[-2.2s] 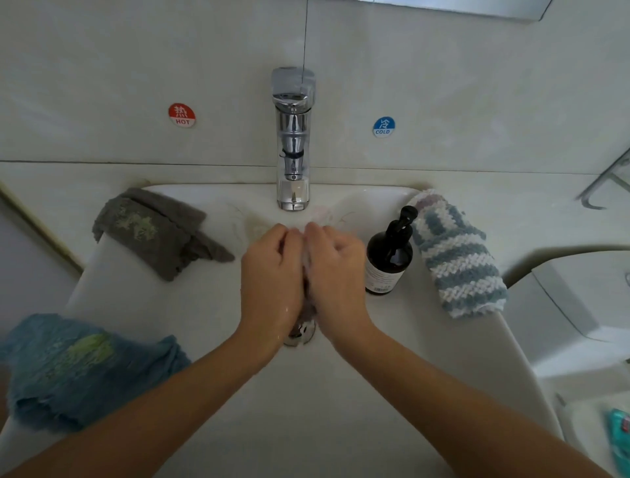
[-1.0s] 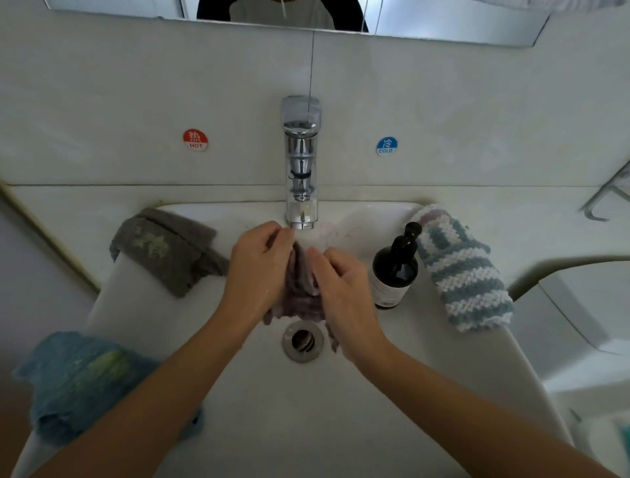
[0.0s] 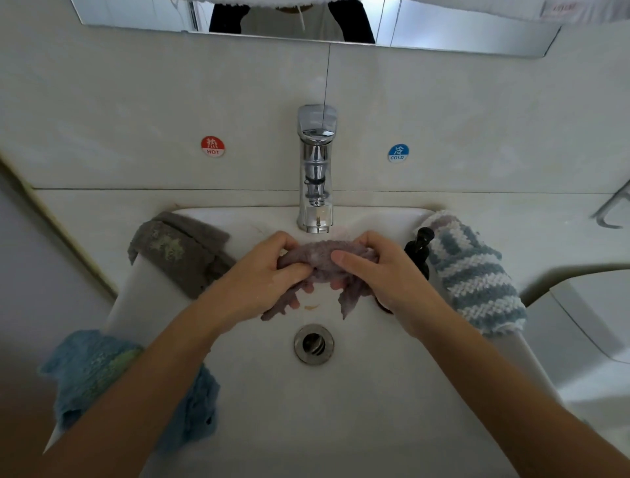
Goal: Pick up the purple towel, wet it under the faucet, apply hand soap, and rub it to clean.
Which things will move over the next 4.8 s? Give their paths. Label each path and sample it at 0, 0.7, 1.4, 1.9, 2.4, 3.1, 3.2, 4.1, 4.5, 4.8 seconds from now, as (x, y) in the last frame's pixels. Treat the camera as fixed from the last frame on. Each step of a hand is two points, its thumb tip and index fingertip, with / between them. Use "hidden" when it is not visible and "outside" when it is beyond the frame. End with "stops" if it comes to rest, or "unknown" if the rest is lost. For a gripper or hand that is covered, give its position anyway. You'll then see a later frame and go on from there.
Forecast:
purple towel: (321, 262) (329, 289) (327, 289) (340, 276) (320, 282) (318, 273) (313, 279) (320, 277) (305, 274) (309, 272)
left hand: (310, 261)/(307, 261) (317, 246)/(320, 280) (314, 246)/(324, 275) (341, 269)/(351, 303) (305, 239)/(318, 269) (301, 240)/(313, 268) (296, 248)/(309, 276) (319, 238)/(304, 268) (285, 287)/(293, 280) (293, 285)/(285, 285)
right hand: (331, 251)/(344, 259) (331, 258)/(331, 293) (330, 252)/(320, 287) (336, 255)/(344, 275) (323, 267)/(322, 297) (326, 257)/(325, 289) (318, 256)/(318, 292) (326, 232)/(321, 278) (325, 254)/(325, 263) (332, 248)/(331, 258)

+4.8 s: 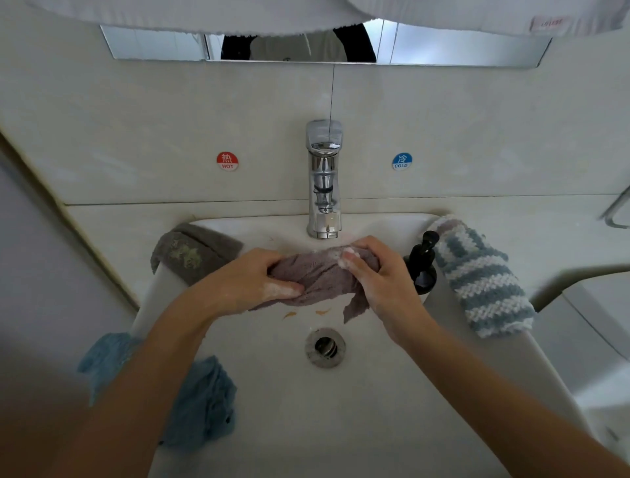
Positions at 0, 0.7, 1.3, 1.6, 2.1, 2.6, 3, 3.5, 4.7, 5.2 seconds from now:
purple towel: (320, 276) (353, 268) (333, 286) (336, 289) (351, 293) (363, 296) (337, 292) (351, 274) (358, 295) (341, 306)
left hand: (305, 289)/(297, 288) (341, 255)/(333, 266) (319, 247)/(329, 280) (326, 257)/(329, 276) (340, 271)/(342, 303) (359, 276)/(353, 299) (329, 258)/(323, 283) (332, 261)/(333, 269) (347, 251)/(350, 284) (326, 260)/(337, 290)
right hand: (341, 253)/(340, 262) (370, 229)/(377, 265) (332, 268)/(342, 293) (341, 274)/(349, 295) (341, 255)/(340, 274) (352, 258)/(357, 283) (334, 262)/(341, 292) (363, 241)/(360, 260) (357, 263)/(355, 283) (338, 266)/(346, 296)

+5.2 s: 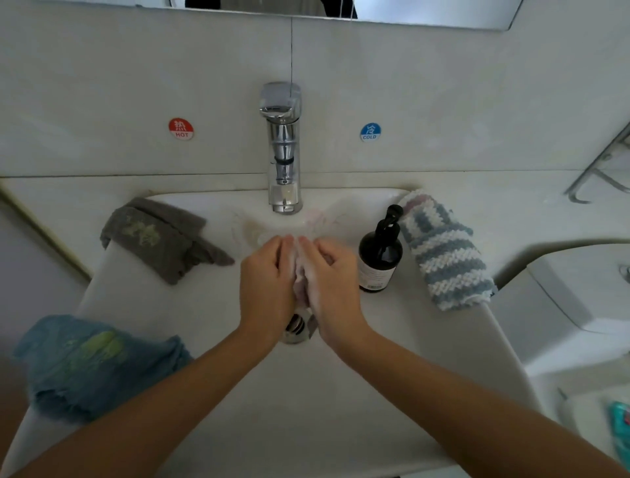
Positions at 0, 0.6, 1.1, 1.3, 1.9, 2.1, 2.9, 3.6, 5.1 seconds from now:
purple towel: (301, 282) (315, 269) (295, 278) (316, 277) (294, 282) (325, 276) (325, 271) (316, 274) (293, 262)
left hand: (288, 235)/(298, 266) (299, 233)/(308, 265) (282, 233)/(290, 264) (301, 245)/(310, 276) (284, 238)/(290, 269) (316, 247)/(317, 277) (319, 236)/(316, 268) (307, 242)/(307, 274) (299, 264)/(310, 247)
right hand: (299, 242)/(305, 272) (305, 229)/(312, 255) (295, 243)/(289, 272) (308, 230)/(311, 259) (294, 247)/(294, 280) (316, 218)/(322, 249) (322, 224)/(305, 240) (311, 220)/(313, 248) (321, 202)/(324, 220)

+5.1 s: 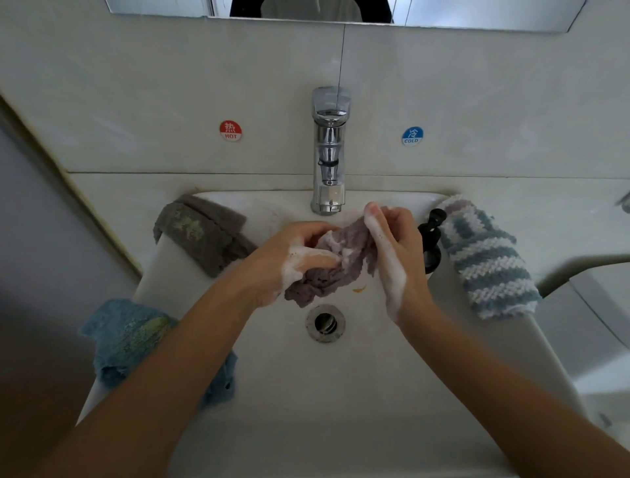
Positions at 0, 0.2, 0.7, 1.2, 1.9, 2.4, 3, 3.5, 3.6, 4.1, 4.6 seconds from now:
purple towel: (335, 261) (324, 257) (316, 261) (326, 265) (332, 256) (346, 267) (338, 281) (358, 268) (359, 272) (343, 275) (338, 273)
left hand: (340, 264)/(350, 248) (326, 258)/(338, 237) (328, 253)/(331, 229) (325, 247)/(315, 218) (320, 227)/(319, 234) (332, 215)/(334, 244) (325, 222)/(334, 245) (368, 287)/(358, 298) (276, 281)/(297, 274) (333, 219)/(342, 244) (317, 212)/(325, 235)
right hand: (365, 204)/(367, 222) (362, 219)/(367, 232) (327, 246)/(334, 256) (360, 234)/(362, 242) (355, 225)/(351, 236) (361, 210)/(354, 240) (344, 233)/(336, 264) (359, 217)/(343, 246) (365, 220)/(346, 249) (356, 227)/(335, 261) (342, 204)/(340, 248)

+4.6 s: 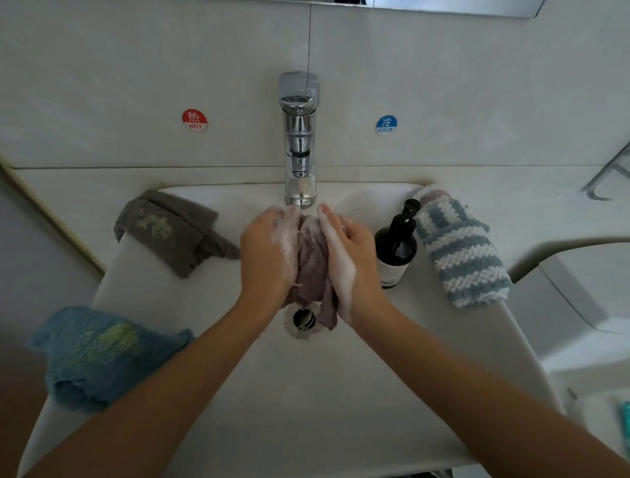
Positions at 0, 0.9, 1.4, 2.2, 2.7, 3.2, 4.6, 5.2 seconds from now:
purple towel: (313, 268) (316, 263) (308, 263) (301, 260) (304, 252) (314, 246) (327, 266) (331, 269)
left hand: (290, 205)/(299, 229) (316, 217)/(310, 225) (309, 237)/(308, 232) (282, 199)/(285, 198) (285, 200)/(289, 191) (283, 220)/(297, 201) (328, 234)/(309, 253) (326, 242)/(319, 257)
right hand: (313, 196)/(314, 242) (328, 236)/(311, 226) (313, 230)/(300, 224) (303, 256)/(300, 233) (313, 240)/(315, 216) (332, 225)/(331, 209) (330, 225)/(329, 243) (334, 224)/(333, 247)

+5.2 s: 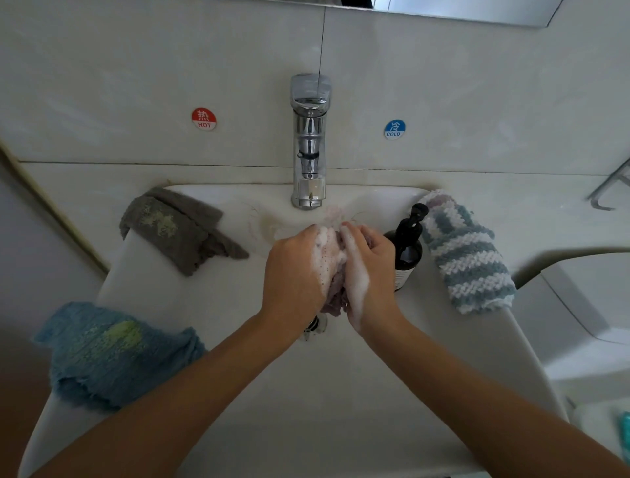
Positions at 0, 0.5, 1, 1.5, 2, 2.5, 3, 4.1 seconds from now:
purple towel: (338, 272) (341, 275) (348, 270) (325, 280) (333, 271) (327, 255) (313, 253) (305, 256)
left hand: (333, 244)/(326, 260) (335, 246)/(335, 256) (343, 246)/(346, 260) (316, 229)/(314, 253) (322, 240)/(319, 248) (327, 263)/(297, 249) (277, 255)/(278, 258) (295, 246)/(275, 249)
right hand: (341, 226)/(340, 249) (344, 225)/(344, 251) (343, 224)/(343, 249) (329, 233)/(327, 262) (333, 226)/(326, 252) (329, 215)/(354, 236) (325, 281)/(339, 261) (304, 259)/(318, 252)

